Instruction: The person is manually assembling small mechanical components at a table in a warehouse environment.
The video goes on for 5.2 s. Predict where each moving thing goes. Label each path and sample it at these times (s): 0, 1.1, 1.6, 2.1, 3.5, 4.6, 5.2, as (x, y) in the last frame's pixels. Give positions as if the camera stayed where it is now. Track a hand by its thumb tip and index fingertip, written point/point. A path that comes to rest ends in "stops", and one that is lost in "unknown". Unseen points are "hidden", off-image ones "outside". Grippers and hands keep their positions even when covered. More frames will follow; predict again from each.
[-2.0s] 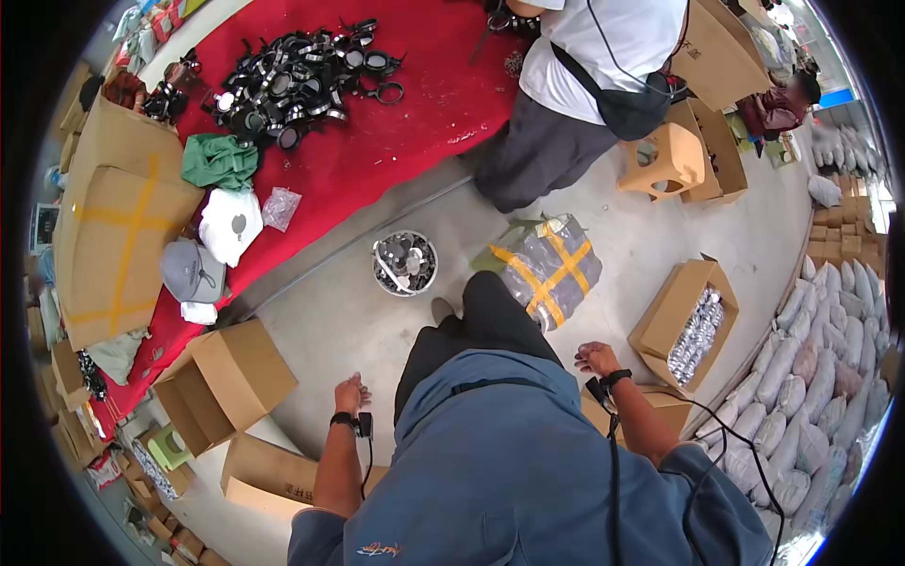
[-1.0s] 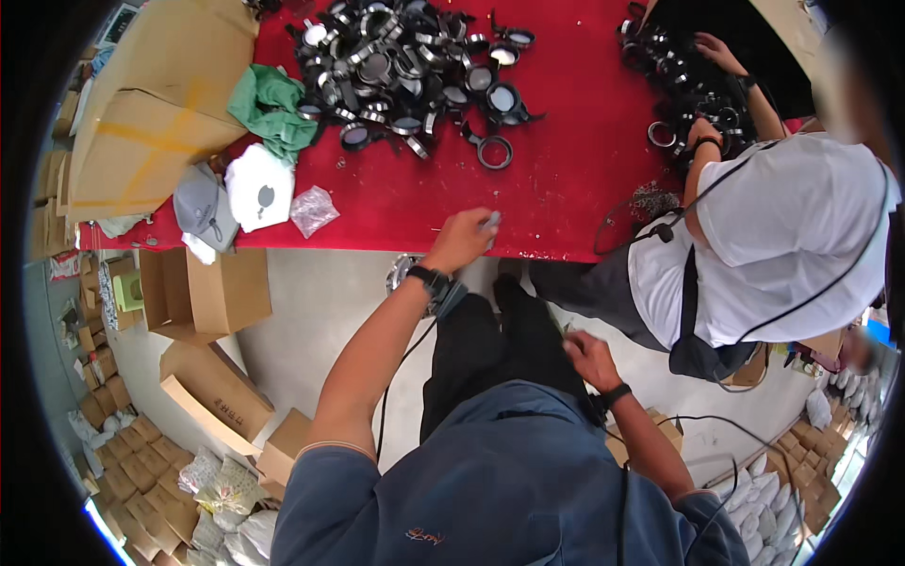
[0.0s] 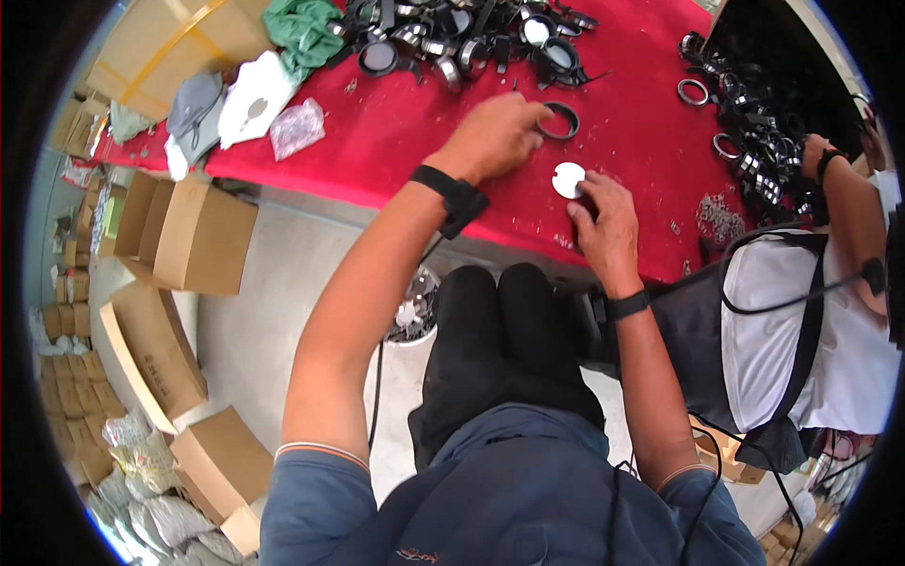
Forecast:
left hand: (537, 133)/(544, 116) (419, 305)/(395, 296) (408, 281)/(377, 285) (398, 286)/(369, 286) (403, 285)/(404, 287) (391, 296)/(385, 297) (406, 312)/(386, 312)
right hand: (580, 205)/(589, 182) (587, 186)/(594, 175) (587, 207)/(595, 196) (579, 207)/(587, 194) (580, 204)/(589, 191) (560, 214)/(567, 212) (594, 196)/(598, 187)

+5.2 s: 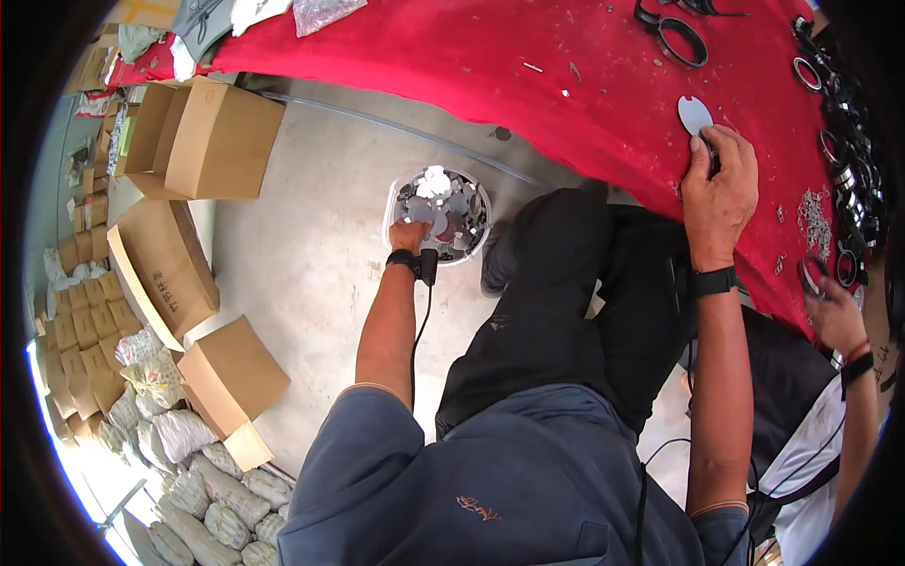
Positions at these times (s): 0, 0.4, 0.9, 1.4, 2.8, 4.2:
round metal lid disc with tab: (694, 116) (692, 111) (687, 116) (684, 106) (755, 114) (740, 81)
black and steel lid ring with strap: (682, 41) (682, 41) (682, 41) (682, 41) (682, 41) outside
bunch of metal lid discs: (428, 215) (416, 221) (420, 228) (399, 234) (720, 126) (729, 107)
left hand: (434, 227)/(411, 225) (416, 236)/(410, 235) (409, 230)/(403, 244) (394, 236)/(395, 238) (688, 92)/(675, 83) outside
right hand: (701, 139)/(708, 130) (699, 135)/(706, 126) (691, 142)/(702, 133) (691, 130)/(698, 121) (761, 127)/(765, 123) (737, 94)/(742, 92)

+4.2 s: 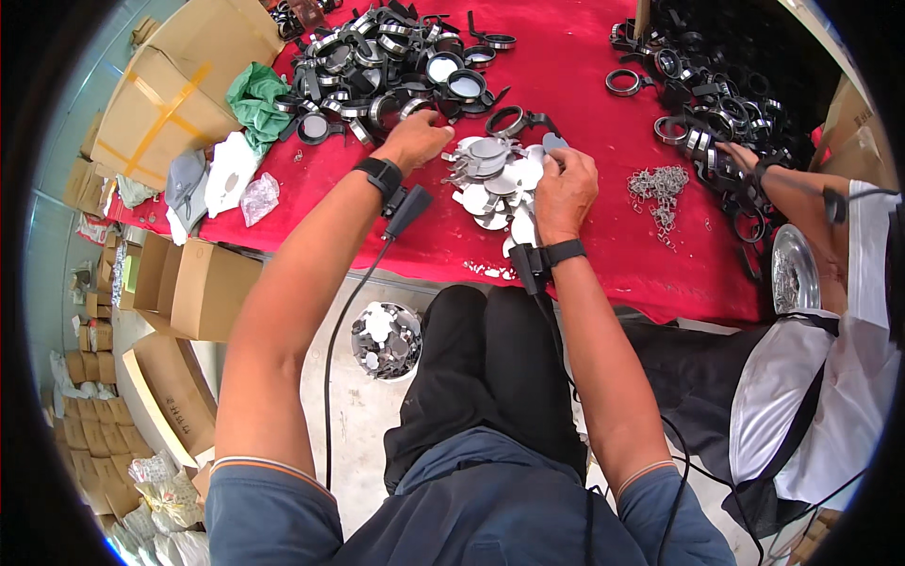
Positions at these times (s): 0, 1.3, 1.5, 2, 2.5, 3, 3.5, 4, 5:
round metal lid disc with tab: (554, 144) (616, 193) (615, 195) (608, 195) stops
black and steel lid ring with strap: (419, 112) hidden hidden (276, 211) (279, 264) (390, 281) (537, 358) (615, 253) (568, 188)
left hand: (453, 129)/(433, 115) (331, 140)/(325, 138) (322, 146)/(316, 141) (282, 233)/(275, 223) (289, 292)/(280, 285) (382, 302)/(376, 292) (523, 369)/(526, 351) (558, 211)/(575, 169) (526, 191)/(538, 160)
right hand: (547, 159)/(552, 154) (628, 223)/(631, 210) (631, 222)/(635, 208) (586, 242)/(591, 222) (533, 235)/(526, 218) (540, 235)/(556, 213) (557, 384)/(564, 351) (605, 303)/(621, 285) (568, 233)/(590, 221)

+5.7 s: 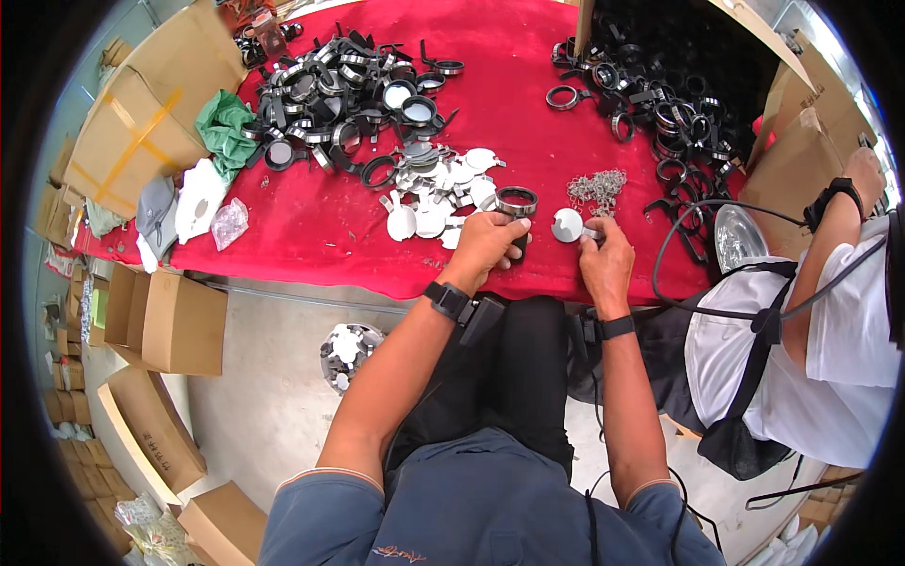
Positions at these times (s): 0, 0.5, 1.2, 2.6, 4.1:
round metal lid disc with tab: (567, 225) (575, 238) (581, 267) (533, 218) (535, 207)
black and steel lid ring with strap: (516, 201) (524, 206) (536, 208) (533, 223) (535, 213)
left hand: (528, 216)/(523, 229) (509, 205)/(514, 217) (513, 211)/(524, 213) (524, 217)/(531, 221) (537, 250)/(538, 206)
right hand: (585, 236)/(589, 225) (594, 247)/(595, 239) (603, 283)/(607, 271) (546, 234)/(547, 226) (547, 207)/(544, 213)

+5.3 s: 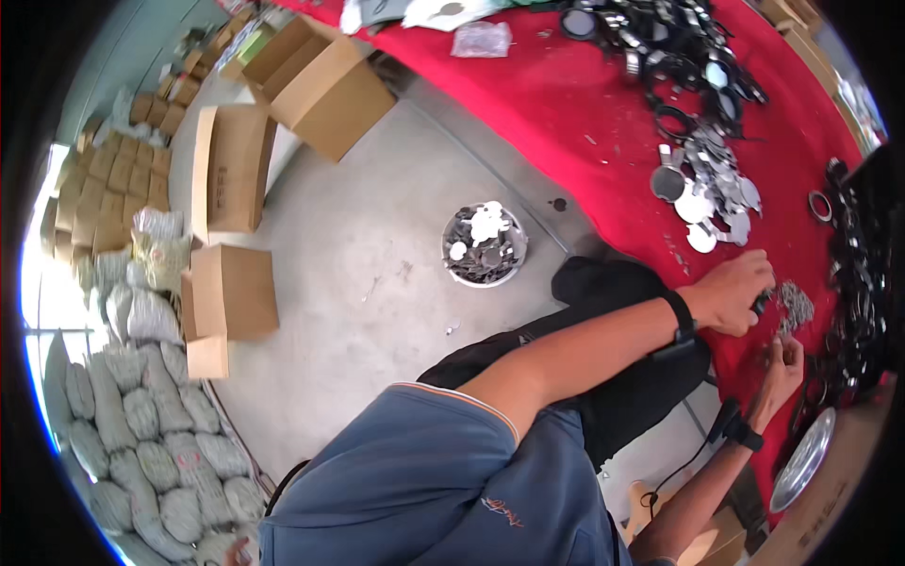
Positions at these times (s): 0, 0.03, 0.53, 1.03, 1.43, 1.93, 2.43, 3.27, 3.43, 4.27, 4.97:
black and steel lid ring with strap: (762, 296) (761, 290) (760, 280) (763, 279) (758, 280) (757, 274) (761, 273) (759, 274) (755, 270) (755, 270) (760, 276)
small wire spring: hidden hidden (765, 321) (765, 295) (762, 288) (758, 281) (755, 286) hidden hidden hidden hidden
small metal hinge pin: hidden hidden hidden hidden hidden hidden hidden hidden hidden (812, 438) (763, 303)
left hand: (745, 312)/(762, 282) (748, 313)/(764, 283) (741, 301)/(765, 278) (752, 294)/(766, 277) (752, 287)/(757, 277) (752, 284)/(757, 277) (752, 279)/(761, 271) (749, 276)/(759, 269) (747, 272)/(756, 266) (745, 276)/(755, 267) (747, 280)/(760, 273)
right hand: (776, 332)/(777, 330) (777, 331)/(778, 328) (769, 326)/(773, 317) (766, 306)/(769, 298) (765, 300)/(765, 292) (763, 298)/(769, 288) (756, 299)/(762, 292) (807, 450)/(809, 446) (790, 452)/(793, 450) (810, 439)/(810, 435) (769, 307)/(765, 301)

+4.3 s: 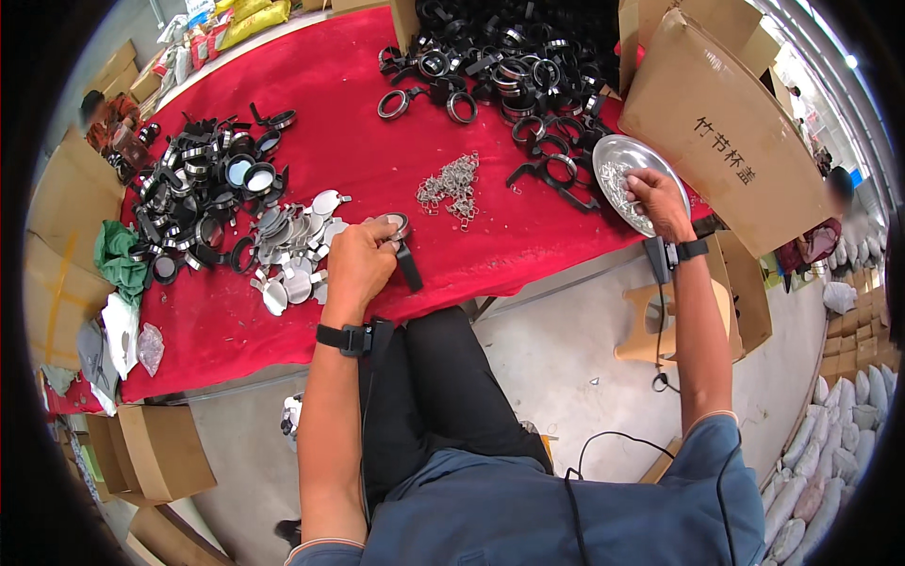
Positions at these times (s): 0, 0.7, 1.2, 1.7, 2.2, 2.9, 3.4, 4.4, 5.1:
small metal hinge pin: (628, 178) (428, 230) (407, 237) (404, 240) stops
right hand: (627, 181)/(624, 180) (434, 225)/(429, 225) (410, 232)/(407, 237) (407, 230)/(404, 238) (404, 234)/(401, 241) (409, 235)/(407, 243) stops

